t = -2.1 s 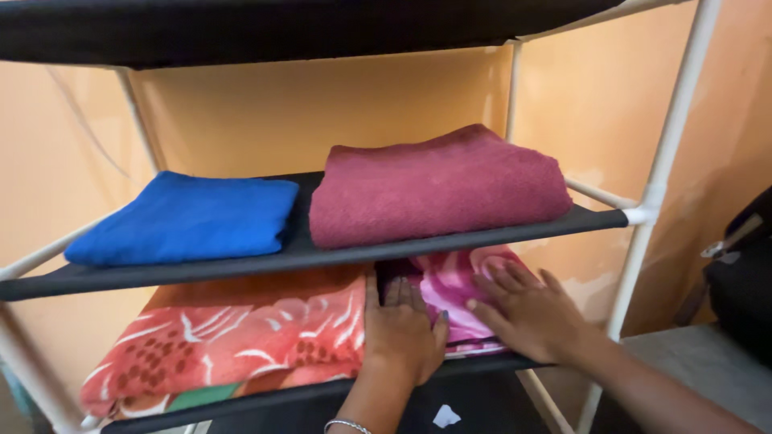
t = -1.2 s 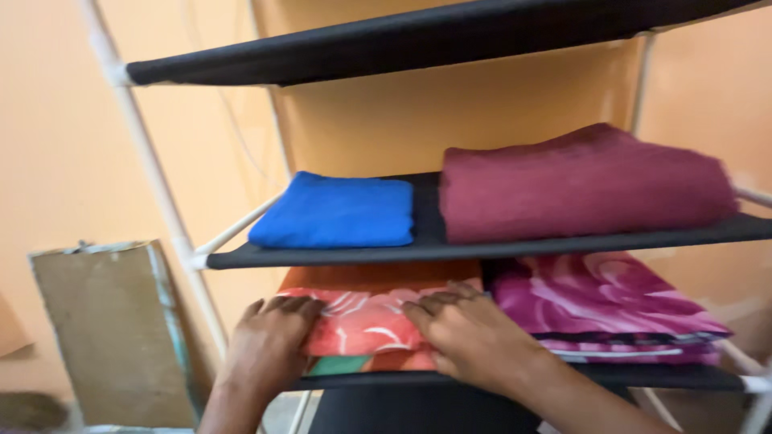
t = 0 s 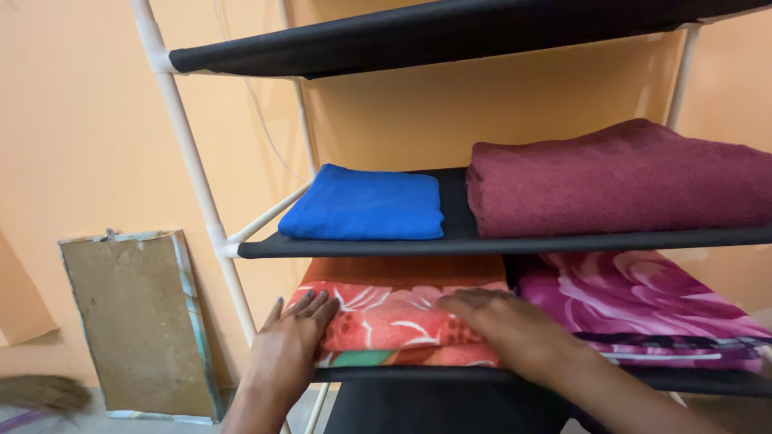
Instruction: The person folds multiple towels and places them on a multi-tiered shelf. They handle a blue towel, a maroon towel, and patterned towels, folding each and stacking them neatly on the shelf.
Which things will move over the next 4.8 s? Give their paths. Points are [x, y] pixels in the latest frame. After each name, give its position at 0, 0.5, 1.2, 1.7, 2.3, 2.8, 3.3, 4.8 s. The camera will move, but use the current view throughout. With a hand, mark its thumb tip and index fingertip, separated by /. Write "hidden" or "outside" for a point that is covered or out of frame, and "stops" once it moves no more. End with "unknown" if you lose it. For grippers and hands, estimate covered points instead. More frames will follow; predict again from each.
blue towel: [367, 205] [367, 205] [367, 205] [367, 205] [375, 225] [365, 201] [365, 194] [377, 232]
left hand: [323, 338]/[337, 293] [474, 278]/[462, 258] [479, 288]/[451, 277] [489, 292]/[463, 285] [327, 219]/[315, 215] [310, 192]/[313, 199] [324, 200]/[346, 136] [366, 253]/[366, 229]
right hand: [479, 333]/[441, 299] [502, 256]/[497, 250] [480, 289]/[484, 264] [529, 227]/[533, 222] [415, 202]/[426, 195] [404, 176]/[390, 180] [419, 121]/[386, 162] [399, 244]/[395, 225]

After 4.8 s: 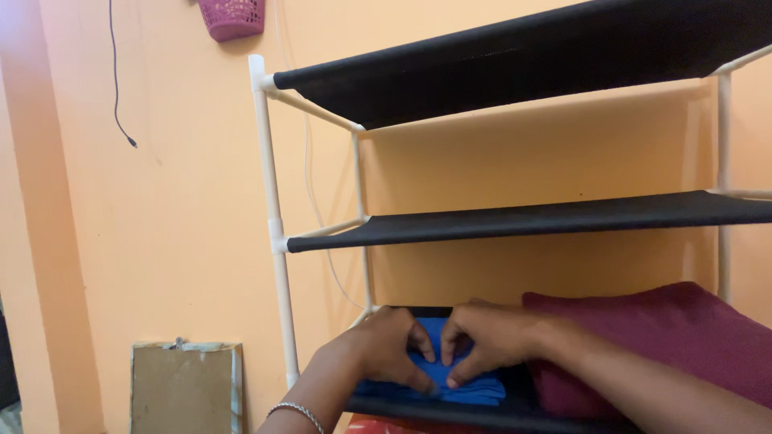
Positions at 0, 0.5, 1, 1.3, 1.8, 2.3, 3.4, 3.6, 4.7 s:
blue towel: [437, 368] [440, 360] [442, 352] [438, 353] [426, 348] [432, 350] [411, 357] [423, 337] [425, 351]
left hand: [426, 390]/[426, 362] [445, 379]/[425, 353] [442, 397]/[427, 343] [425, 404]/[419, 352] [402, 386]/[391, 362] [398, 381]/[398, 360] [400, 308]/[407, 300] [415, 349]/[417, 332] [403, 344]/[388, 339]
right hand: [457, 384]/[452, 361] [470, 366]/[449, 351] [490, 377]/[472, 376] [479, 415]/[478, 396] [475, 395]/[461, 370] [471, 374]/[468, 371] [427, 310]/[426, 306] [418, 356]/[423, 330] [433, 342]/[459, 334]

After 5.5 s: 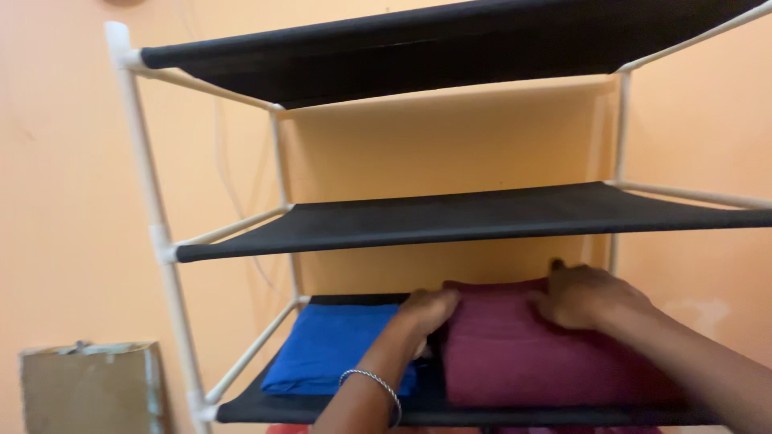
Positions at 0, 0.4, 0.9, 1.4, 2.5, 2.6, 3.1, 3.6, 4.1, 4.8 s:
maroon towel: [543, 347] [542, 345] [551, 325] [531, 331] [548, 335] [548, 338] [544, 338] [526, 344] [542, 325] [542, 329]
left hand: [454, 293]/[440, 302] [452, 299]/[457, 315] [472, 301]/[472, 308] [445, 280]/[434, 292] [455, 303]/[434, 296] [453, 296]/[431, 286] [451, 315]/[439, 310] [469, 321]/[456, 315] [446, 318]/[462, 311] [457, 328]/[469, 310]
right hand: [525, 295]/[553, 276] [564, 309]/[568, 315] [553, 277]/[545, 247] [575, 285]/[585, 296] [530, 290]/[537, 267] [515, 288]/[525, 277] [501, 294]/[494, 298] [494, 270]/[494, 256] [468, 340]/[457, 285] [468, 323]/[464, 300]

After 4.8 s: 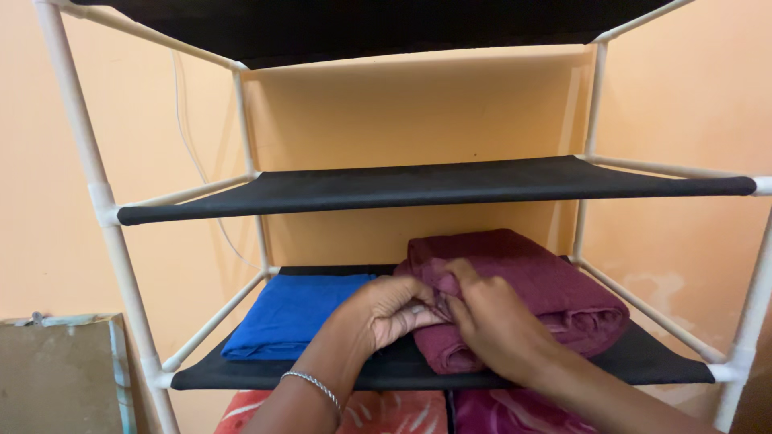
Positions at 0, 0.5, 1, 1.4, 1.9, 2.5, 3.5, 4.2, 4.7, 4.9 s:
maroon towel: [521, 295] [512, 303] [523, 292] [508, 295] [516, 295] [520, 289] [505, 292] [512, 297] [521, 298] [528, 292]
left hand: [438, 298]/[450, 280] [443, 301]/[453, 291] [433, 291]/[444, 274] [498, 334]/[504, 315] [478, 356]/[495, 343] [476, 240]/[471, 252] [499, 318]/[497, 285] [455, 297]/[459, 277] [476, 256]/[442, 246] [479, 252]/[414, 238]
right hand: [448, 292]/[445, 269] [462, 279]/[466, 230] [455, 321]/[449, 238] [495, 237]/[514, 240] [449, 295]/[433, 240] [453, 355]/[437, 305] [598, 314]/[545, 275] [557, 281]/[561, 285] [550, 246]/[545, 273] [561, 241]/[545, 264]

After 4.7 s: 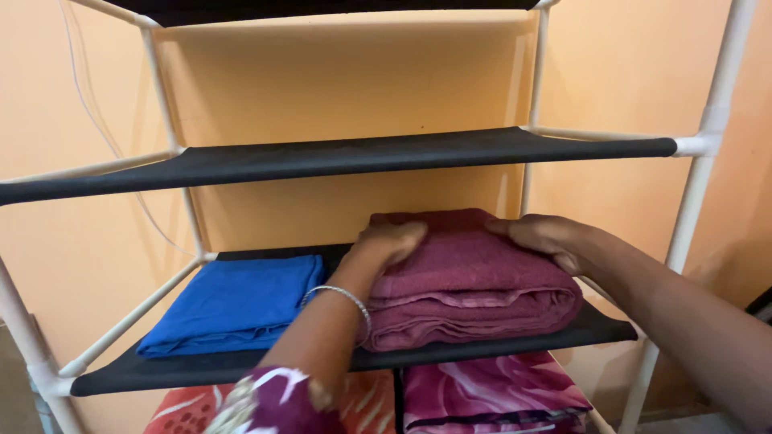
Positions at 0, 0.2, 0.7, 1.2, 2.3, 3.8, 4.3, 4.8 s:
maroon towel: [468, 280] [475, 273] [465, 285] [462, 281] [447, 285] [429, 257] [444, 273] [459, 269]
left hand: [422, 240]/[389, 230] [425, 235]/[359, 223] [395, 250]/[376, 267] [384, 242]/[354, 257] [426, 300]/[427, 257] [559, 276]/[528, 273] [460, 349]/[461, 298] [362, 316]/[410, 250]
right hand: [494, 226]/[491, 253] [506, 219]/[492, 244] [466, 234]/[487, 254] [508, 237]/[536, 247] [470, 293]/[445, 259] [482, 212]/[465, 188] [482, 272]/[474, 257] [472, 348]/[457, 282]

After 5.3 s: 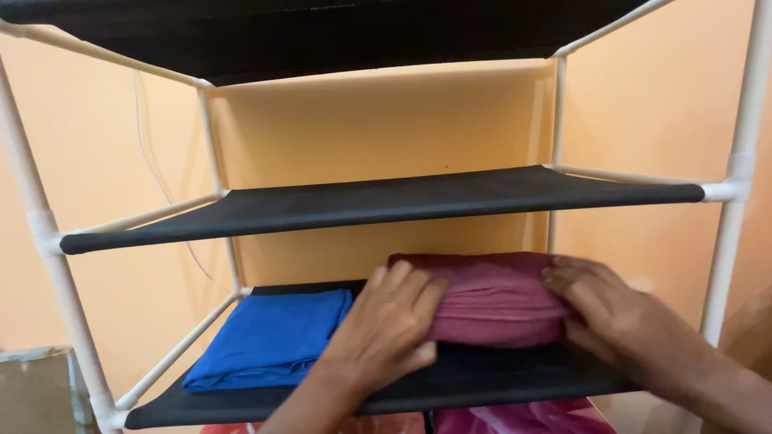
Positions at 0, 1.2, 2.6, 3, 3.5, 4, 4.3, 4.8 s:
maroon towel: [482, 298] [472, 306] [501, 310] [491, 310] [483, 305] [475, 296] [492, 308] [499, 313]
left hand: [427, 350]/[436, 291] [409, 307]/[426, 287] [485, 265]/[500, 257] [511, 340]/[498, 311] [492, 323]/[489, 314] [498, 336]/[492, 318] [507, 330]/[498, 315] [486, 290]/[487, 289]
right hand: [574, 327]/[554, 283] [532, 330]/[500, 292] [548, 260]/[530, 250] [557, 337]/[538, 307] [567, 326]/[559, 307] [576, 324]/[547, 310] [565, 323]/[540, 312] [565, 285]/[548, 266]

